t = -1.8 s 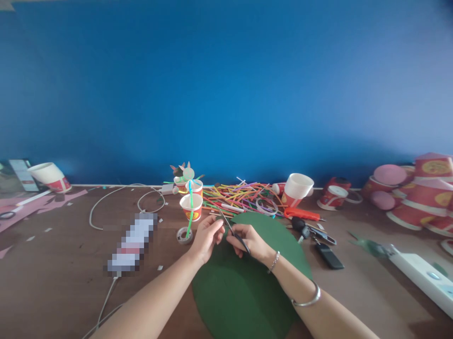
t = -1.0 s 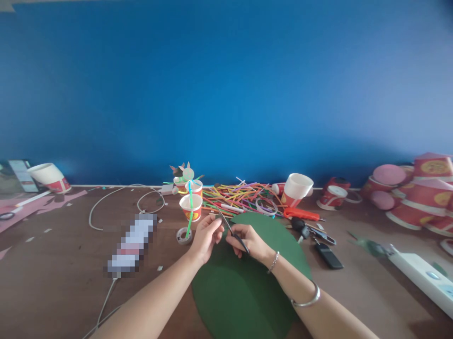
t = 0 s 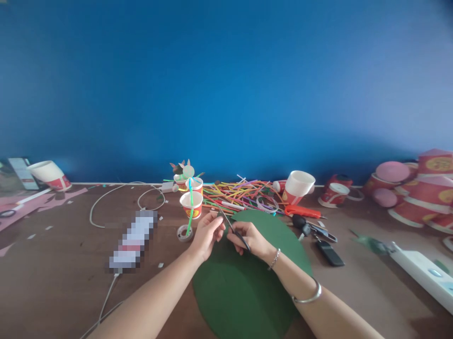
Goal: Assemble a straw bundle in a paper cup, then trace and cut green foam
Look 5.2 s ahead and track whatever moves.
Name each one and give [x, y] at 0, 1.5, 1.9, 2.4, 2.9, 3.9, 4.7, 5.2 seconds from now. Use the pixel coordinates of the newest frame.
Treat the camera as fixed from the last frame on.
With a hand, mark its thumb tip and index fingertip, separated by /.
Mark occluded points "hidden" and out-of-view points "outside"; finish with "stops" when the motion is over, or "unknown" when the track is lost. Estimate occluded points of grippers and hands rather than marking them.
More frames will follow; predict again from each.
right hand: [226, 238]/[230, 239] [226, 238]/[231, 240] [226, 238]/[231, 240] [225, 237]/[230, 240] [226, 237]/[231, 240] [225, 239]/[230, 240] [226, 238]/[231, 240] [230, 227]/[234, 228]

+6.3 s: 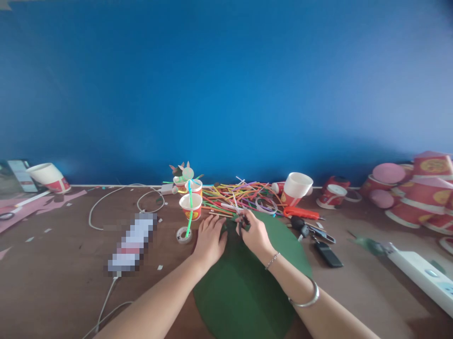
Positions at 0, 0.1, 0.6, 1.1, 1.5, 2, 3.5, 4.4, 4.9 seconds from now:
black-handled scissors: [241, 218] [243, 218] [245, 219] [244, 219] [244, 219] [244, 219] [234, 228] stops
small green foam piece: [234, 220] [235, 220] [235, 220] [235, 219] [235, 220] [233, 221] [222, 224] stops
left hand: [223, 233]/[227, 220] [224, 234]/[229, 220] [222, 233]/[222, 221] [221, 233]/[221, 228] [222, 235]/[233, 225] [225, 240]/[234, 230] [219, 218]/[219, 222] [220, 219]/[221, 224] [222, 219]/[222, 228]
right hand: [241, 228]/[237, 216] [240, 225]/[239, 215] [239, 221]/[240, 215] [238, 222]/[238, 216] [238, 222]/[238, 215] [238, 221]/[238, 216] [226, 234]/[227, 235] stops

